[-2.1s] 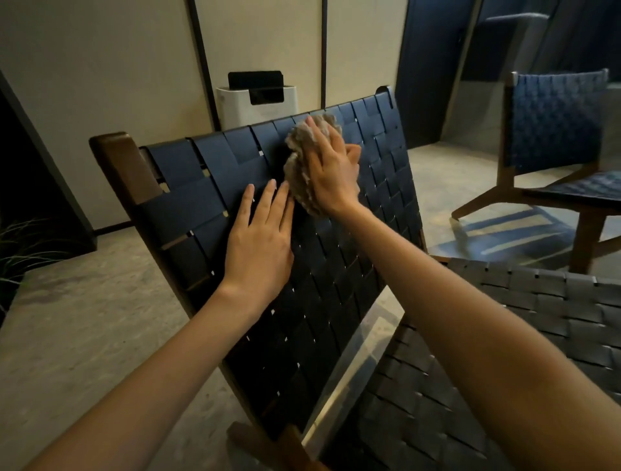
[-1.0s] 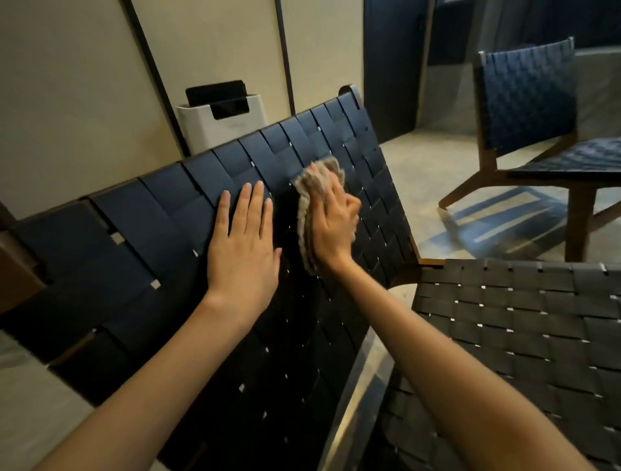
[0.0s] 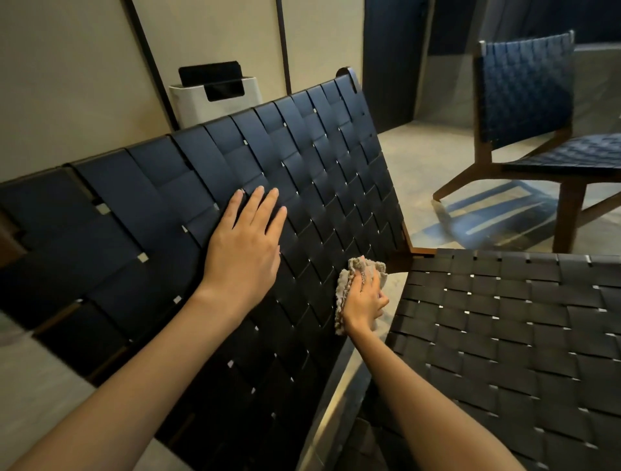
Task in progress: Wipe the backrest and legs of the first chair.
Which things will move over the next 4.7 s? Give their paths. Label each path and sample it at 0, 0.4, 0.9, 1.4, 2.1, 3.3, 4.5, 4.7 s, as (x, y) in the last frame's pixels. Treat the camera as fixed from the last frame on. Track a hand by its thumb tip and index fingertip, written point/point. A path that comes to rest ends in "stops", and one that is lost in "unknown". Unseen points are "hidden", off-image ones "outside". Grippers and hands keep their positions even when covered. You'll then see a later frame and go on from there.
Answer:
grey fluffy cleaning cloth: (357, 289) (267, 179) (230, 180) (230, 179) (189, 293) (289, 286) (329, 285) (285, 380)
left hand: (285, 237)/(287, 192) (183, 258)/(188, 208) (48, 275)/outside (73, 285)/outside (70, 315)/outside (170, 354)/(160, 298) (233, 417)/(243, 373) (234, 417)/(240, 383)
right hand: (359, 272)/(370, 264) (252, 149)/(254, 113) (209, 156)/(211, 134) (194, 182)/(213, 129) (168, 299)/(157, 247) (287, 281)/(287, 248) (328, 289)/(351, 268) (275, 390)/(286, 353)

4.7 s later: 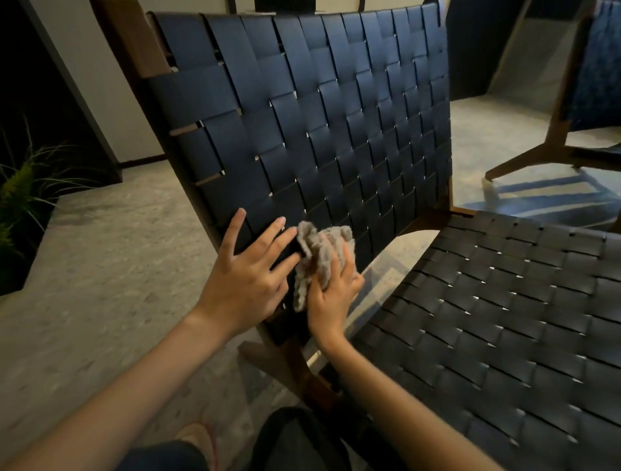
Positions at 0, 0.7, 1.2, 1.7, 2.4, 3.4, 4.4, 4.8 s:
grey fluffy cleaning cloth: (322, 257) (373, 230) (324, 266) (267, 213) (88, 114) (147, 83) (238, 274) (259, 315)
left hand: (279, 269)/(286, 249) (275, 271)/(290, 245) (279, 270)/(288, 247) (293, 230)/(248, 170) (27, 68)/outside (103, 20)/outside (227, 266)/(199, 229) (254, 325)/(233, 290)
right hand: (311, 265)/(328, 235) (374, 236)/(392, 226) (317, 283)/(338, 249) (289, 218)/(262, 161) (89, 65)/(90, 56) (113, 15)/outside (239, 269)/(231, 237) (270, 315)/(264, 296)

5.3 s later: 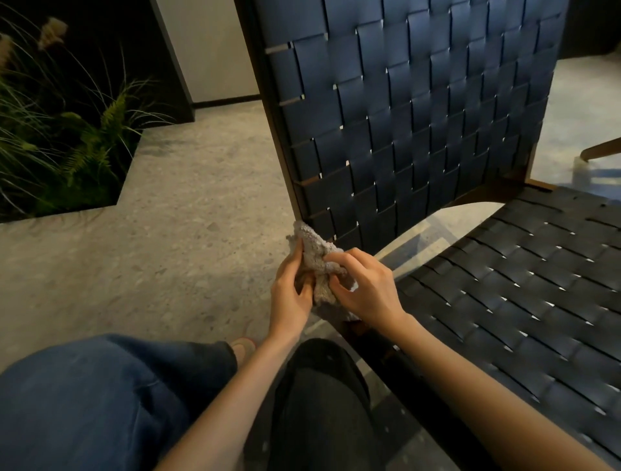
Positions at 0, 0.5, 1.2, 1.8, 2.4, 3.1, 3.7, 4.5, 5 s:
grey fluffy cleaning cloth: (320, 265) (322, 271) (322, 295) (389, 373) outside outside outside (515, 458) outside
left hand: (312, 277)/(302, 238) (320, 277)/(303, 237) (326, 314)/(319, 282) (384, 405)/(389, 355) outside outside (440, 353)/(443, 349) (461, 347)/(478, 343) (504, 470)/(537, 456)
right hand: (327, 274)/(327, 255) (328, 277)/(333, 260) (345, 304)/(339, 298) (407, 402)/(415, 378) outside outside outside outside outside

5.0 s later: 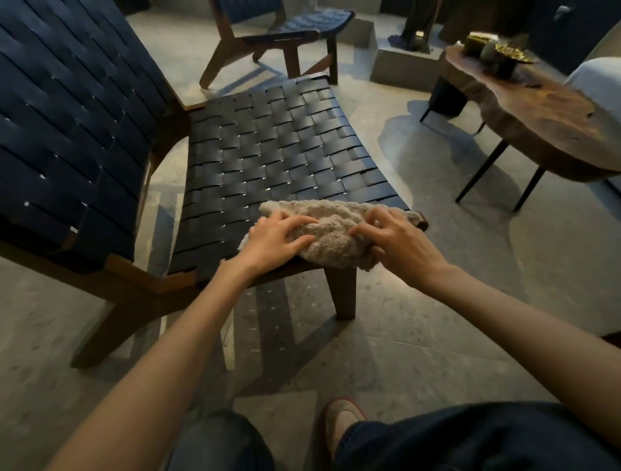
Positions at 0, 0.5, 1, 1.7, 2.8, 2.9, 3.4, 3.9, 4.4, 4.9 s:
grey fluffy cleaning cloth: (332, 233) (365, 230) (341, 237) (222, 268) (329, 243) (295, 252) outside hidden outside (146, 296)
left hand: (313, 237)/(315, 220) (351, 253)/(360, 209) (302, 257)/(325, 229) (191, 312)/(184, 264) (279, 281)/(299, 236) (246, 296)/(264, 248) outside unknown
right hand: (366, 252)/(351, 228) (381, 247)/(392, 207) (352, 261)/(349, 223) (225, 280)/(209, 252) (339, 257)/(328, 214) (307, 266)/(289, 225) (18, 270)/outside unknown

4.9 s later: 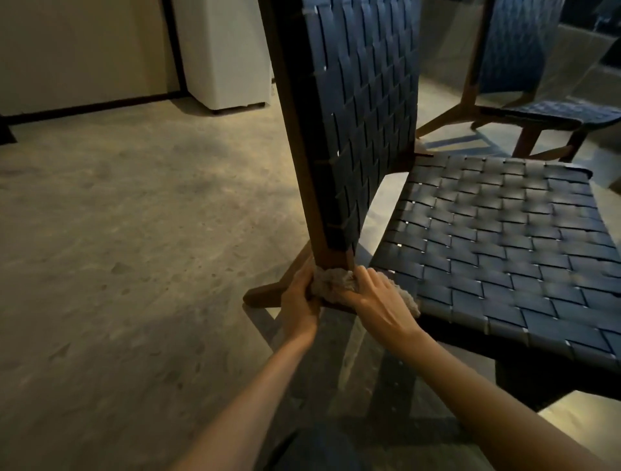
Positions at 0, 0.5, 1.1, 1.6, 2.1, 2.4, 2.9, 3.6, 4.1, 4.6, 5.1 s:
grey fluffy cleaning cloth: (347, 288) (379, 310) (451, 330) (477, 334) (586, 368) (593, 387) (525, 445) (533, 410) (535, 397) (514, 404) (489, 436)
left hand: (326, 275)/(327, 276) (349, 320)/(342, 306) (422, 339)/(432, 337) (465, 362)/(456, 351) (564, 400)/(521, 377) (553, 401)/(515, 369) (501, 418)/(498, 400) (495, 379)/(487, 367) (522, 380)/(523, 363) (504, 390)/(488, 364) (479, 426)/(474, 406)
right hand: (345, 305)/(331, 286) (391, 341)/(371, 319) (457, 355)/(449, 337) (502, 360)/(494, 354) (618, 401)/outside (616, 434)/outside (541, 462)/(551, 431) (581, 424)/(591, 418) (551, 394)/(556, 373) (531, 400)/(538, 382) (499, 429)/(491, 421)

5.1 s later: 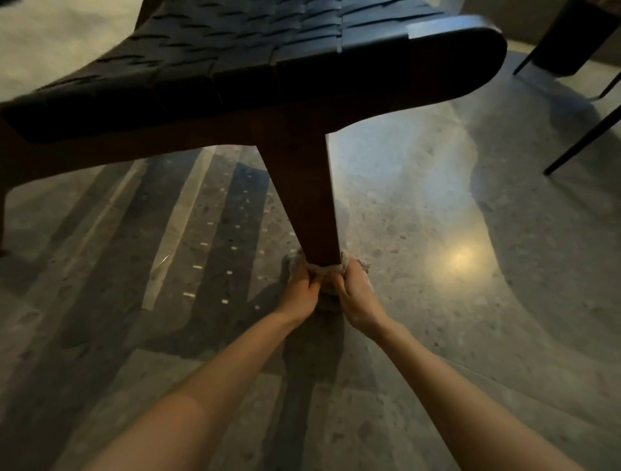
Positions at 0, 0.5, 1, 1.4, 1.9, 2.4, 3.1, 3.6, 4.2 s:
grey fluffy cleaning cloth: (327, 278) (315, 227) (239, 184) (4, 221) outside outside outside outside outside
left hand: (319, 273)/(315, 256) (299, 209)/(288, 196) (228, 158)/(197, 132) outside outside outside outside outside outside
right hand: (330, 264)/(316, 258) (327, 198)/(334, 172) (243, 167)/(265, 156) (18, 191)/(46, 182) outside outside/(27, 159) outside/(1, 238) outside/(0, 220) outside/(8, 201)

